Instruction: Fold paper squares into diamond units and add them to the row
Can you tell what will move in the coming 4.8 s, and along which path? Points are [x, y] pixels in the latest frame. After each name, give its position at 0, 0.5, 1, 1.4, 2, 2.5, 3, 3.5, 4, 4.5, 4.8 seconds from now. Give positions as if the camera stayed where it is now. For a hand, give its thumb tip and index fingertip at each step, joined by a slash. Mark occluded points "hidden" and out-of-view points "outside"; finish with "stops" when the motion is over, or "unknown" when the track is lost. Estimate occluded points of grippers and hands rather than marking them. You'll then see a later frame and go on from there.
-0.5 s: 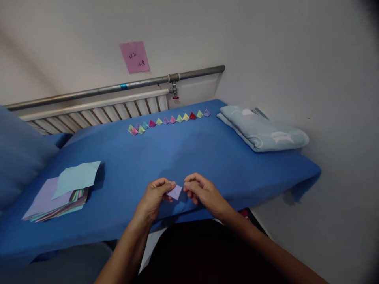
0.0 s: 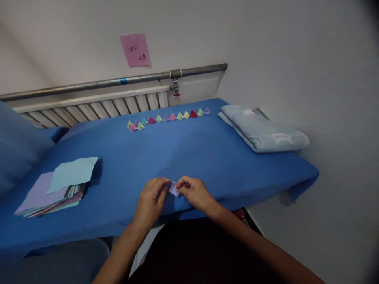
left hand: [165, 185]/[171, 182] [168, 195]/[176, 191] [172, 197]/[174, 191] [173, 196]/[175, 193] [171, 190]/[172, 192] [171, 188]/[170, 192] [171, 188]/[169, 192] [168, 200]/[174, 190] [165, 203]/[172, 192] [171, 199]/[176, 190] [172, 199]/[178, 190]

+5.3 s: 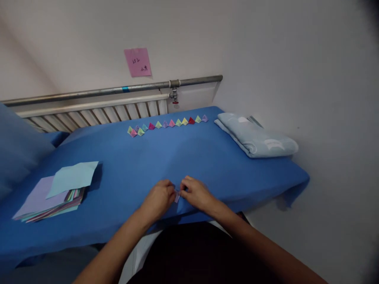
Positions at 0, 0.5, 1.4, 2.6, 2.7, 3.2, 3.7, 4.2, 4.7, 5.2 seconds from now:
left hand: [173, 192]/[174, 197] [171, 195]/[176, 193] [175, 190]/[173, 186] [173, 200]/[176, 197] [173, 201]/[176, 197] [173, 199]/[176, 197] [173, 200]/[177, 198] [172, 201]/[175, 198] [172, 198]/[172, 198] [172, 194]/[171, 199]
right hand: [182, 190]/[182, 192] [185, 188]/[187, 191] [176, 191]/[179, 197] [182, 198]/[176, 194] [182, 200]/[176, 196] [182, 197]/[179, 197] [181, 196]/[178, 196] [181, 196]/[178, 197] [180, 193]/[180, 196] [179, 191]/[180, 195]

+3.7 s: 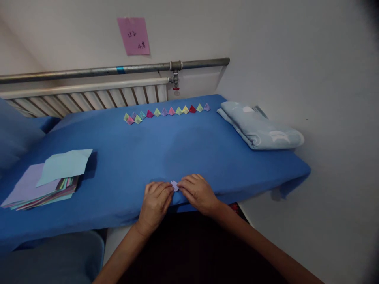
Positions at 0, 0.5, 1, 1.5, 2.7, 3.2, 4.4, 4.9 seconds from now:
left hand: [171, 191]/[175, 189] [170, 192]/[174, 188] [170, 188]/[171, 189] [170, 185]/[169, 190] [168, 185]/[168, 190] [168, 185]/[167, 189] [168, 188]/[168, 185] [171, 200]/[171, 187]

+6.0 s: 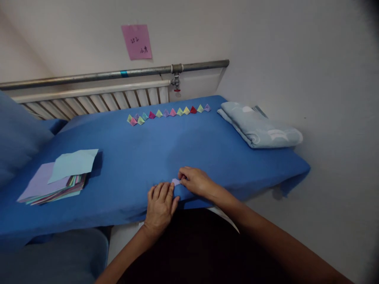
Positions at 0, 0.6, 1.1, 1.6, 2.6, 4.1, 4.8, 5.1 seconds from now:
small folded purple paper: [176, 182] [175, 183] [176, 184] [176, 183] [174, 183] [172, 179] [174, 164] [176, 154]
left hand: [176, 195]/[175, 184] [177, 192]/[177, 181] [170, 188]/[171, 183] [171, 184]/[172, 181] [173, 186]/[174, 186] [174, 181]/[168, 177] [169, 164]/[173, 159] [173, 150]/[176, 148]
right hand: [184, 180]/[180, 182] [181, 181]/[178, 180] [182, 184]/[179, 185] [182, 183]/[179, 183] [177, 182]/[173, 184] [183, 177]/[180, 181] [183, 169]/[181, 171] [183, 146]/[182, 146]

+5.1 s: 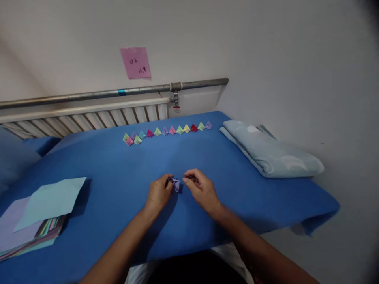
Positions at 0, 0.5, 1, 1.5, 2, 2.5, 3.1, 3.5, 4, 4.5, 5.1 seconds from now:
small folded purple paper: [176, 185] [172, 168] [172, 168] [170, 169] [170, 170] [167, 166] [170, 168] [170, 168] [170, 167] [170, 171] [170, 171]
left hand: [171, 181]/[176, 177] [171, 163]/[174, 166] [171, 164]/[173, 166] [169, 165]/[170, 170] [169, 165]/[170, 170] [165, 162]/[165, 163] [168, 166]/[169, 161] [169, 165]/[171, 165] [168, 163]/[170, 166] stops
right hand: [184, 179]/[183, 178] [177, 165]/[173, 165] [175, 165]/[172, 167] [172, 166]/[171, 169] [172, 165]/[171, 169] [170, 170]/[168, 161] [174, 168]/[168, 162] [173, 166]/[170, 161] [174, 163]/[170, 165] [173, 165]/[169, 168] [173, 165]/[170, 168]

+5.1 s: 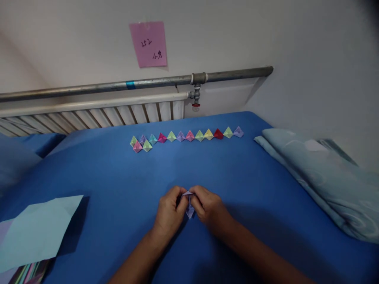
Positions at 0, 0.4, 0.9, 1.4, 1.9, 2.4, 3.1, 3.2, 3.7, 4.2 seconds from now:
small folded purple paper: [189, 204] [189, 205] [190, 205] [190, 204] [192, 202] [188, 202] [189, 201] [189, 200] [188, 196] [188, 196]
left hand: [186, 195]/[189, 198] [187, 195]/[186, 202] [187, 194]/[186, 200] [187, 195]/[186, 201] [190, 196]/[189, 200] [185, 194]/[186, 200] [185, 192]/[183, 197] [183, 191]/[181, 195] [177, 193]/[180, 195] [178, 202]/[188, 198]
right hand: [193, 195]/[188, 199] [192, 195]/[190, 201] [193, 194]/[191, 201] [193, 194]/[191, 199] [195, 190]/[193, 196] [192, 194]/[191, 201] [192, 191]/[193, 198] [192, 191]/[193, 197] [202, 197]/[195, 198] [197, 199]/[188, 198]

